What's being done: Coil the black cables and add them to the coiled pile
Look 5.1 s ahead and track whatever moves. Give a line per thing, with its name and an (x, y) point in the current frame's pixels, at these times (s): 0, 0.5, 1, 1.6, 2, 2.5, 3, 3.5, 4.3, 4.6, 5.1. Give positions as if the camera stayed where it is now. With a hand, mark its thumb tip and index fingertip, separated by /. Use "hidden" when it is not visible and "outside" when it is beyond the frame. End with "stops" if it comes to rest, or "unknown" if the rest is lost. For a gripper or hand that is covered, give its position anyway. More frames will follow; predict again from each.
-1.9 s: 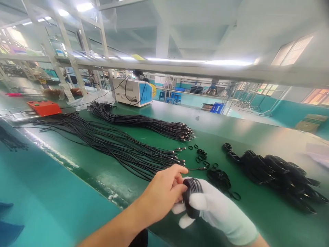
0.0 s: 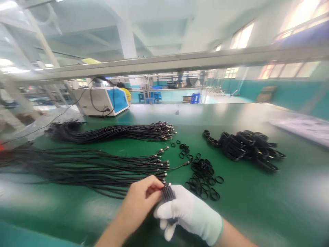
black cable: (169, 201) (167, 205) (165, 209) (177, 185) (176, 189) (174, 194) (166, 200) (181, 190) (168, 185) (163, 193) (162, 191)
small black band: hidden (194, 187) (178, 176) (166, 192) (165, 198) (164, 206) (163, 213) (171, 197) hidden hidden hidden
left hand: (159, 189)/(161, 191) (190, 183)/(194, 187) (178, 175)/(175, 178) (165, 188)/(164, 197) (158, 236)/(156, 231) (163, 228)/(165, 185) (161, 217)/(165, 208) (157, 195)/(157, 188) (164, 187)/(166, 171) (156, 184)/(171, 172) (154, 183)/(164, 178)

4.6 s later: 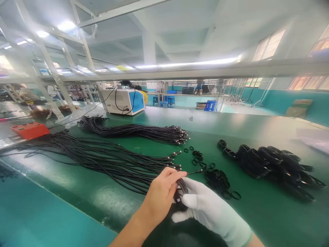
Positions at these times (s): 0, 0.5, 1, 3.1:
left hand: (173, 183)/(188, 174) (170, 182)/(180, 179) (173, 189)/(179, 177) (158, 180)/(162, 182)
right hand: (185, 200)/(172, 181) (179, 205)/(172, 182) (185, 180)/(167, 189) (174, 204)/(167, 216)

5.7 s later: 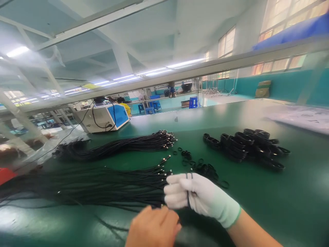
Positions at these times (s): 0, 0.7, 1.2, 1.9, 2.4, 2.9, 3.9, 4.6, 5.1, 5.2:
black cable: (188, 196) (185, 199) (179, 214) (181, 196) outside (180, 203) (166, 233) (170, 239) (171, 229) (171, 227)
left hand: (173, 218)/(172, 225) (157, 194)/(165, 193) (172, 211)/(169, 215) (161, 214)/(164, 220) (162, 226)/(162, 225) (154, 216)/(162, 221) (168, 227)/(163, 219) (164, 218)/(158, 225) (164, 215)/(168, 211) (162, 215)/(167, 210)
right hand: (185, 183)/(179, 187) (186, 185)/(178, 185) (174, 207)/(168, 206) (177, 185)/(172, 185) outside unknown

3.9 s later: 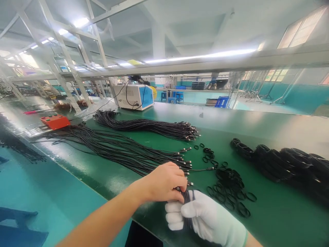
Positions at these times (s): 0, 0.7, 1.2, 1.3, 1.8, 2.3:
black cable: (187, 208) (193, 214) (196, 207) (196, 205) (193, 208) (196, 214)
left hand: (187, 204)/(183, 195) (186, 195)/(181, 198) (188, 193)/(191, 191) (185, 191)/(191, 190) (180, 207)/(186, 203) (186, 206)/(198, 206)
right hand: (185, 216)/(179, 205) (191, 206)/(178, 211) (195, 202)/(184, 213) (194, 203)/(183, 215) (191, 219)/(184, 217) (197, 207)/(194, 202)

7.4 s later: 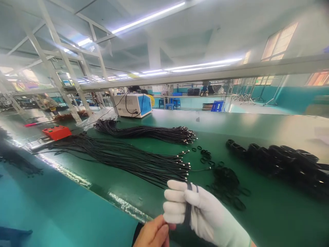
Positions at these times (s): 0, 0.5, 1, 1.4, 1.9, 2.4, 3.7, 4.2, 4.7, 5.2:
black cable: (189, 206) (181, 234) (188, 210) (192, 205) (181, 229) (182, 230) (189, 226) (191, 229) (190, 215) (193, 200)
left hand: (174, 222)/(177, 236) (172, 218)/(175, 216) (165, 229)/(172, 234) (176, 233)/(179, 242) (176, 219)/(177, 214) (173, 205)/(171, 213) (175, 220)/(183, 216) (184, 219)/(196, 214) (182, 200)/(197, 200) (184, 191)/(192, 185)
right hand: (188, 196)/(182, 194) (177, 231)/(172, 229) unknown

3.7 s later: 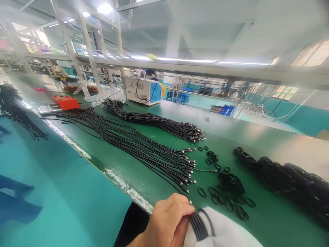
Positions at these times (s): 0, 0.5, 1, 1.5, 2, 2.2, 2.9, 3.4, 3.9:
black cable: (199, 225) (206, 230) (206, 216) (207, 200) (203, 198) (201, 198) (247, 175) (229, 178) (222, 182)
small black band: (202, 192) (202, 192) hidden hidden hidden hidden (207, 185) (208, 174) hidden
left hand: (183, 215)/(195, 214) (199, 218)/(212, 216) (196, 197)/(214, 202) (195, 188)/(206, 184) (193, 187)/(196, 184) (194, 188)/(194, 185) (206, 185)/(207, 188) (214, 172)/(205, 177) (195, 191)/(199, 193)

